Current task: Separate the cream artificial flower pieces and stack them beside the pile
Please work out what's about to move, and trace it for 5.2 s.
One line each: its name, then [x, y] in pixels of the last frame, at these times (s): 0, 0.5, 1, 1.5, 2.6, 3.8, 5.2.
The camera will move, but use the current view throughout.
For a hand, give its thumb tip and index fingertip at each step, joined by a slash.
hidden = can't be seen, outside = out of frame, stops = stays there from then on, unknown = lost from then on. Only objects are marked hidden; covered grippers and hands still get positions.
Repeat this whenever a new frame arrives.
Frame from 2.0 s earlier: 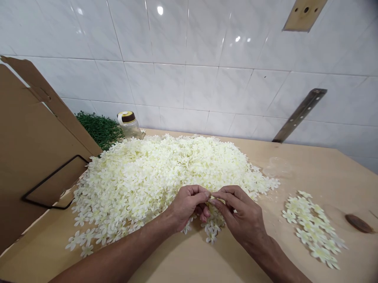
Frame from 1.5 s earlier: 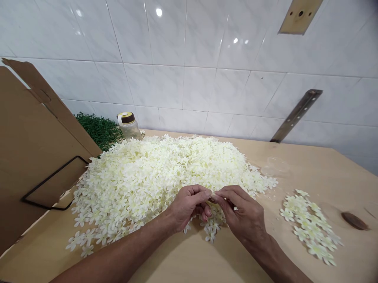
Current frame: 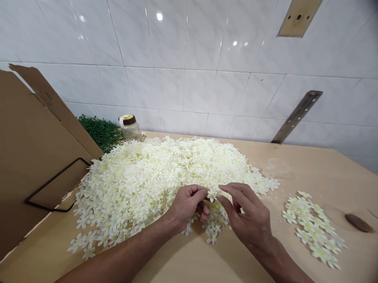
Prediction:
right hand: [224, 197]/[220, 188] [220, 198]/[215, 196] stops

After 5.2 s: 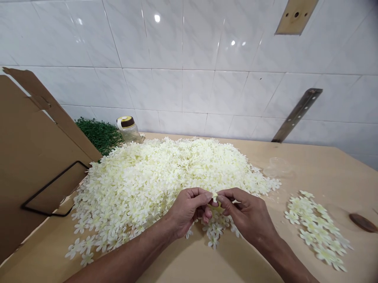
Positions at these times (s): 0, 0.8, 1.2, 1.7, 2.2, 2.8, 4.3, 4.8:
right hand: [221, 198]/[217, 200] [223, 199]/[221, 205] [220, 197]/[220, 203] [221, 196]/[219, 203] [221, 195]/[222, 206] [220, 197]/[219, 204] [227, 192]/[224, 197] [222, 200]/[222, 190]

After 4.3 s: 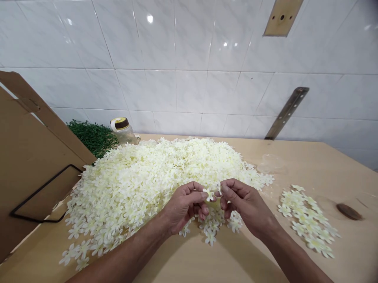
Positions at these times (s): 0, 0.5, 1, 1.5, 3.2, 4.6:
small bunch of cream flower pieces: [210, 193] [213, 195] [211, 200] [203, 199] [206, 190] [212, 194]
left hand: [210, 196]/[205, 194] [211, 192]/[211, 198] [213, 194]/[210, 198] [204, 191]/[209, 191] [205, 185]/[202, 192] [211, 196]/[208, 197]
right hand: [222, 189]/[219, 194] [217, 197]/[217, 187] [216, 197]/[213, 200] [223, 189]/[226, 204] unknown

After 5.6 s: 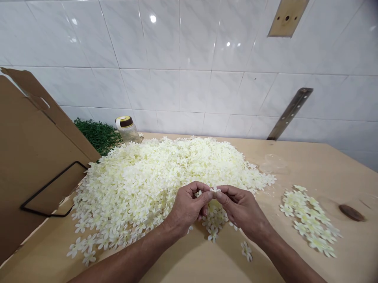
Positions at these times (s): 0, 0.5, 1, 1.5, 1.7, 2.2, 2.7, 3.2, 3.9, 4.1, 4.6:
small bunch of cream flower pieces: [214, 190] [222, 195] [217, 203] [216, 202] [216, 203] [216, 199] [215, 198] [220, 190] [226, 188] [219, 190] [208, 199]
cream artificial flower piece: [246, 251] [246, 251] [246, 251] [246, 251] [246, 251] [246, 251] [246, 251] [246, 251] [207, 205] [198, 195] [199, 185]
left hand: [214, 191]/[210, 194] [211, 186]/[208, 194] [216, 193]/[214, 201] [203, 179]/[199, 182] [196, 173]/[193, 174] [213, 190]/[212, 197] [211, 193]/[209, 198] [207, 190]/[204, 180] [228, 219]/[234, 217] [212, 192]/[209, 183] [203, 186]/[205, 178]
right hand: [216, 194]/[212, 195] [223, 190]/[229, 205] [216, 196]/[228, 212] [220, 198]/[220, 211] [220, 196]/[222, 211] [220, 192]/[225, 209] [218, 193]/[218, 210] [227, 183]/[223, 193] [231, 182]/[227, 192] [227, 185]/[222, 194] [215, 199]/[210, 204]

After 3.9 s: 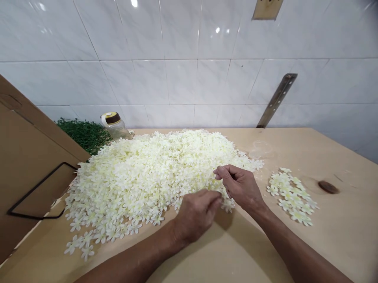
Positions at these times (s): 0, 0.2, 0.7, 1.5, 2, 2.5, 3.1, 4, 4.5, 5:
small bunch of cream flower pieces: [216, 175] [209, 177] [199, 187] [205, 179] [205, 178] [206, 181] [202, 183] stops
cream artificial flower piece: [197, 192] [189, 183] [189, 174] hidden hidden hidden hidden hidden hidden hidden
left hand: [218, 203]/[224, 200] [202, 179]/[200, 172] [193, 175]/[195, 168] [205, 180]/[204, 175] [207, 180]/[203, 177] [204, 180]/[202, 181] [200, 180]/[202, 187] [202, 183]/[202, 188] [201, 182]/[202, 190] [200, 179]/[201, 188]
right hand: [220, 169]/[216, 178] [216, 172]/[213, 181] [205, 186]/[201, 191] [207, 185]/[201, 188] [211, 180]/[205, 180] [207, 182]/[208, 189] [204, 183]/[205, 193] [205, 187]/[204, 191] [207, 188]/[210, 194] [209, 183]/[210, 193]

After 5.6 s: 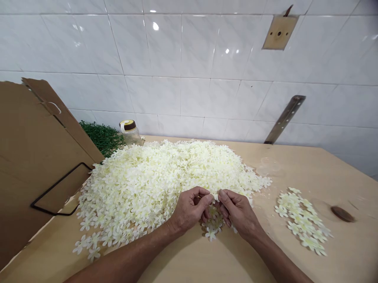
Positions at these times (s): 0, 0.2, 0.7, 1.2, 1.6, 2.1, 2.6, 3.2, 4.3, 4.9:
left hand: [213, 197]/[212, 201] [212, 198]/[209, 196] [208, 192]/[207, 197] [204, 187]/[203, 193] [207, 189]/[205, 195] [209, 192]/[208, 199] [210, 196]/[210, 201] [213, 197]/[213, 200] [213, 195]/[210, 203] [212, 194]/[210, 201]
right hand: [220, 193]/[222, 209] [218, 194]/[218, 208] [220, 193]/[218, 203] [221, 192]/[221, 203] [220, 194]/[219, 198] [223, 191]/[221, 184] [215, 199]/[214, 201] [220, 195]/[226, 209] [215, 201]/[218, 207] [215, 200]/[215, 203]

